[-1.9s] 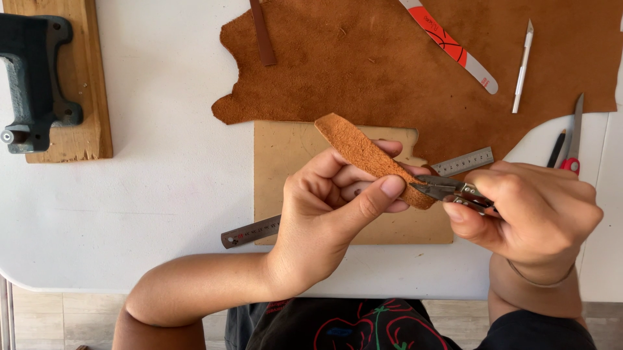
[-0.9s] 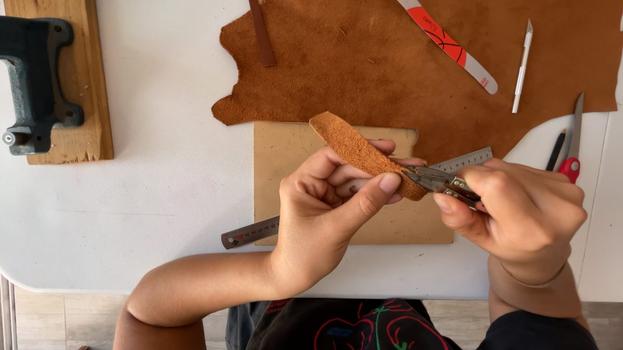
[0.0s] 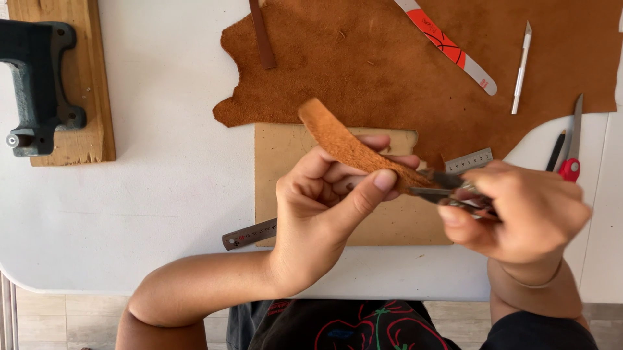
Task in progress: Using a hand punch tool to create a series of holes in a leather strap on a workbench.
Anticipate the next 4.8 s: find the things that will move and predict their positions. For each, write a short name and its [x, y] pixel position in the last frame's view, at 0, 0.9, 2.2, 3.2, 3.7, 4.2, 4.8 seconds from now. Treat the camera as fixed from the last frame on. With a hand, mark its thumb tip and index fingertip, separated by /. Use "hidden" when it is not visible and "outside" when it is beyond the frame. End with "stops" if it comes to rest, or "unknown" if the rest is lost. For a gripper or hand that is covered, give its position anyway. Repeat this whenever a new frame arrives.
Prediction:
brown leather strap with rounded ends: [375, 162] [377, 168] [372, 168] [374, 170] [380, 167] stops
metal thread snips: [458, 194] [453, 189] [445, 191] [438, 194] [466, 190] [452, 192] [445, 189]
left hand: [387, 180]/[383, 166] [389, 188]/[374, 173] [393, 190]/[376, 169] [394, 192]/[378, 178] [385, 181]/[394, 179] [391, 188]/[409, 183] [389, 190]/[405, 187]
right hand: [447, 197]/[463, 183] [447, 195]/[469, 185] [437, 199]/[468, 194] [431, 203]/[459, 196] [453, 197]/[470, 171] [450, 198]/[470, 186] [443, 198]/[470, 191]

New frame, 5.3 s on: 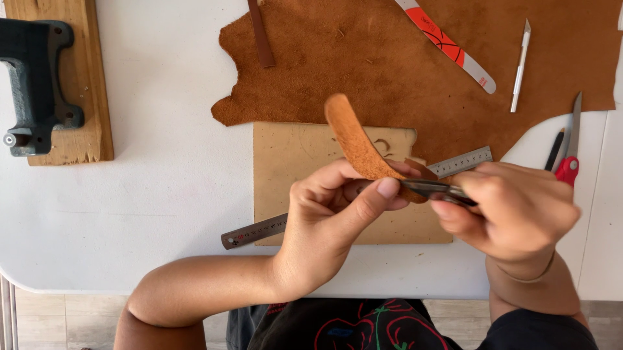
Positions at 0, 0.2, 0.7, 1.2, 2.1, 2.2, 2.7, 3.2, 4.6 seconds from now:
metal thread snips: [443, 192] [465, 181] [471, 182] [460, 192] [450, 189] [449, 188] [445, 190] [444, 188] [449, 189]
left hand: [389, 190]/[403, 177] [393, 191]/[400, 168] [389, 191]/[390, 168] [393, 194]/[398, 173] [398, 196]/[402, 162] [398, 196]/[397, 166] [396, 191]/[403, 165] [398, 195]/[401, 164] [396, 187]/[417, 180]
right hand: [445, 195]/[457, 181] [438, 217]/[455, 166] [473, 201]/[473, 165] [460, 203]/[477, 182] [448, 205]/[470, 186] [445, 204]/[473, 184] [445, 205]/[468, 184] [440, 201]/[463, 183] [447, 205]/[475, 189]

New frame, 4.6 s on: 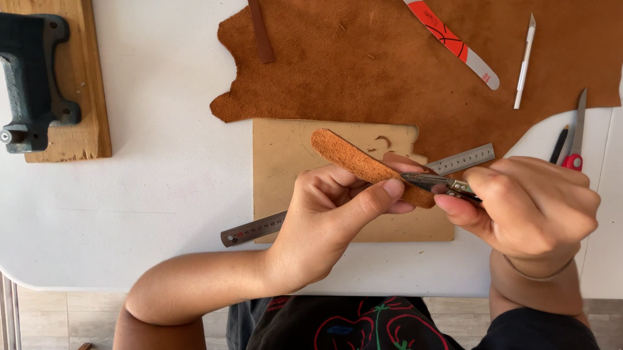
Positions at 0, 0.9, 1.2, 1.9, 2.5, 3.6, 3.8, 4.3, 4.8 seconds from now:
brown leather strap with rounded ends: [380, 172] [386, 175] [387, 173] [384, 165] [355, 135] [506, 136] [498, 130] [448, 176] [350, 114]
metal thread snips: [451, 187] [465, 188] [461, 189] [448, 177] [431, 153] [604, 134] outside [498, 154] [446, 150]
left hand: [397, 185]/[419, 177] [401, 193]/[421, 175] [399, 185]/[427, 185] [394, 178]/[416, 165] [385, 143]/[387, 139] [403, 185]/[401, 198] [392, 172]/[395, 185] [426, 237]/[435, 231] [374, 137]/[368, 131]
right hand: [449, 203]/[478, 186] [465, 197]/[491, 179] [457, 203]/[492, 186] [444, 191]/[477, 180] [398, 171]/[420, 166] [554, 78]/[590, 93] outside/[618, 81] [422, 143]/[457, 135] [390, 171]/[425, 166]

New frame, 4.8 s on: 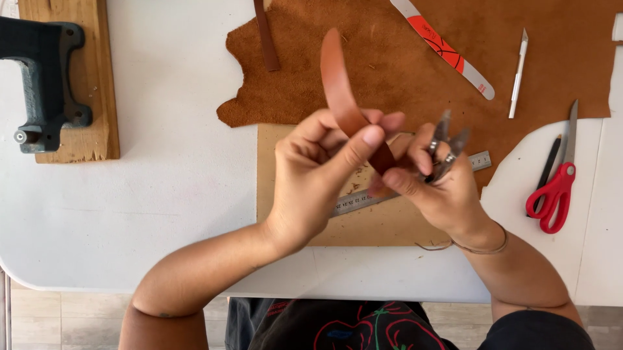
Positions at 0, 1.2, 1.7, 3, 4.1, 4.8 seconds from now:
brown leather strap with rounded ends: [352, 119] [338, 150] [286, 127] stops
metal thread snips: [443, 151] [558, 159] stops
steel ruler: [358, 199] [358, 199] [373, 208] [405, 55] stops
large brown leather hide: [418, 72] [418, 72] [418, 72] [434, 72] [453, 67] [466, 61]
small leather trimmings: [360, 178] [360, 178] [360, 178] [360, 178] [360, 178] [446, 180]
left hand: [375, 139]/[370, 134] [284, 153]/[284, 146] [205, 107]/[188, 83] [460, 228]/[434, 157] [483, 211]/[440, 151] [459, 129]/[450, 134]
right hand: [390, 173]/[423, 170] [487, 163]/[502, 156] [412, 189]/[415, 186] [479, 119]/[485, 117] [492, 111]/[489, 112] [505, 178]/[523, 145]

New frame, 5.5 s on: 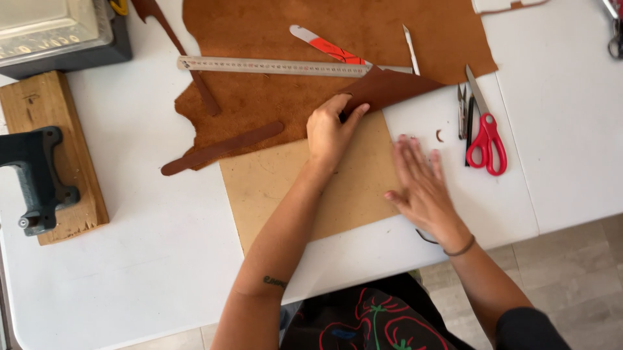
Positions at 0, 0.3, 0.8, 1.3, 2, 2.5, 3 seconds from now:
large brown leather hide: [336, 56] [335, 56] [326, 51] [324, 50] [333, 80] stops
left hand: [366, 106]/[354, 102] [367, 109]/[354, 103] [354, 105]/[343, 101] [356, 107]/[342, 99] [454, 203]/[451, 125] [381, 165]/[366, 129] [262, 180]/[218, 147]
right hand: [385, 197]/[398, 144] [388, 223]/[403, 166] [407, 197]/[431, 151] [390, 180]/[403, 133] [447, 134]/[443, 100] [480, 139]/[438, 100] [312, 172]/[333, 117]

